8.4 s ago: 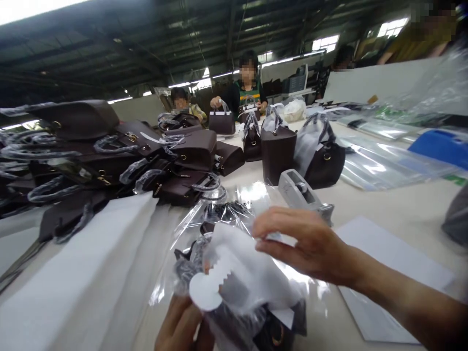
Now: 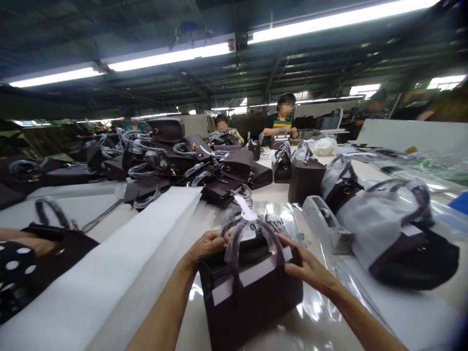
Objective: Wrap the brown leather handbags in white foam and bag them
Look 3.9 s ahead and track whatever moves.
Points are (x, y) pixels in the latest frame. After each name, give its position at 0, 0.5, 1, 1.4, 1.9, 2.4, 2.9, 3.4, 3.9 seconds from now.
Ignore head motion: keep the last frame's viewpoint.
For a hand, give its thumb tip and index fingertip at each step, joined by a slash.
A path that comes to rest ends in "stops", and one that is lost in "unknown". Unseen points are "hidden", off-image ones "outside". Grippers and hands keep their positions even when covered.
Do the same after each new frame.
brown leather handbag: (250, 288) (254, 302) (251, 310) (246, 302) (246, 311) (246, 321) (251, 309) (249, 308) (254, 299)
left hand: (223, 237)/(233, 236) (202, 292)/(216, 252) (211, 285)/(211, 266) (205, 283)/(203, 275) unknown
right hand: (286, 264)/(276, 234) (296, 288)/(284, 271) (293, 287)/(284, 273) (296, 305)/(286, 286) unknown

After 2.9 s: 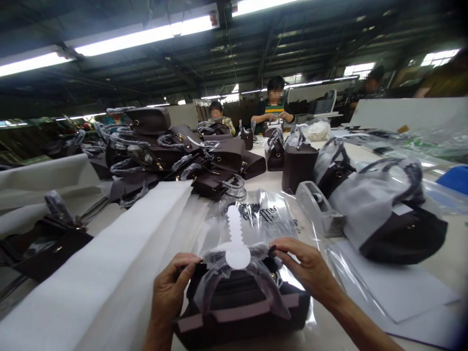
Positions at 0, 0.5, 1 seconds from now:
brown leather handbag: (240, 302) (238, 301) (243, 292)
left hand: (193, 266)/(195, 267) (187, 273)/(192, 269) (199, 276)/(197, 265)
right hand: (278, 252)/(271, 250) (278, 253)/(268, 251) (265, 258)/(260, 259)

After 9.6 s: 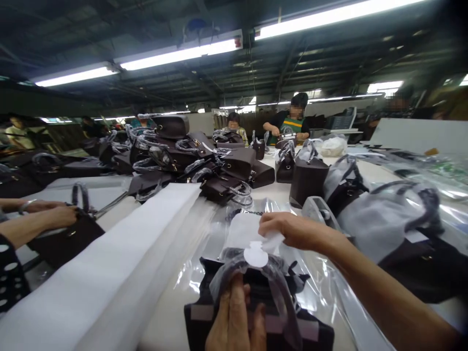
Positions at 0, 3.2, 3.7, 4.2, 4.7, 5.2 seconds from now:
brown leather handbag: (256, 312) (249, 300) (250, 309) (251, 316) (248, 310) (252, 269)
white foam sheet: (250, 234) (251, 304) (252, 321) (254, 335) outside (257, 263)
right hand: (278, 239)/(267, 247) outside/(279, 344) unknown

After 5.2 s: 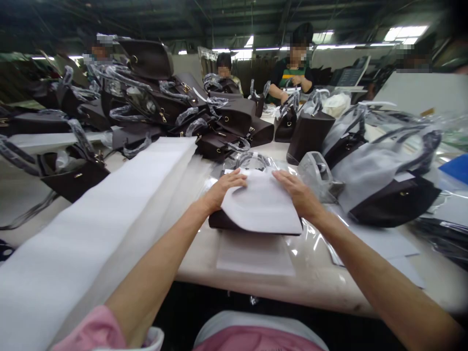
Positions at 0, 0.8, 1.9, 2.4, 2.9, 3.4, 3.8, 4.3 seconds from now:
brown leather handbag: (256, 207) (257, 199) (257, 199) (259, 197) (254, 204) (249, 200) (253, 200) (264, 190)
white foam sheet: (260, 203) (263, 144) (257, 139) (257, 136) (274, 174) (272, 193) (273, 197) (274, 190)
left hand: (243, 197)/(247, 191) (242, 205)/(240, 185) (263, 224)/(263, 214) (273, 217)/(274, 213) (271, 217)/(274, 211) (265, 217)/(273, 204) (268, 212)/(269, 206) (280, 207)/(291, 197)
right hand: (281, 191)/(274, 176) (280, 227)/(279, 228) (282, 219)/(284, 211) (289, 140)/(295, 130) (286, 186)/(268, 175) (289, 219)/(274, 213) (285, 227)/(276, 227) (284, 232)/(275, 226)

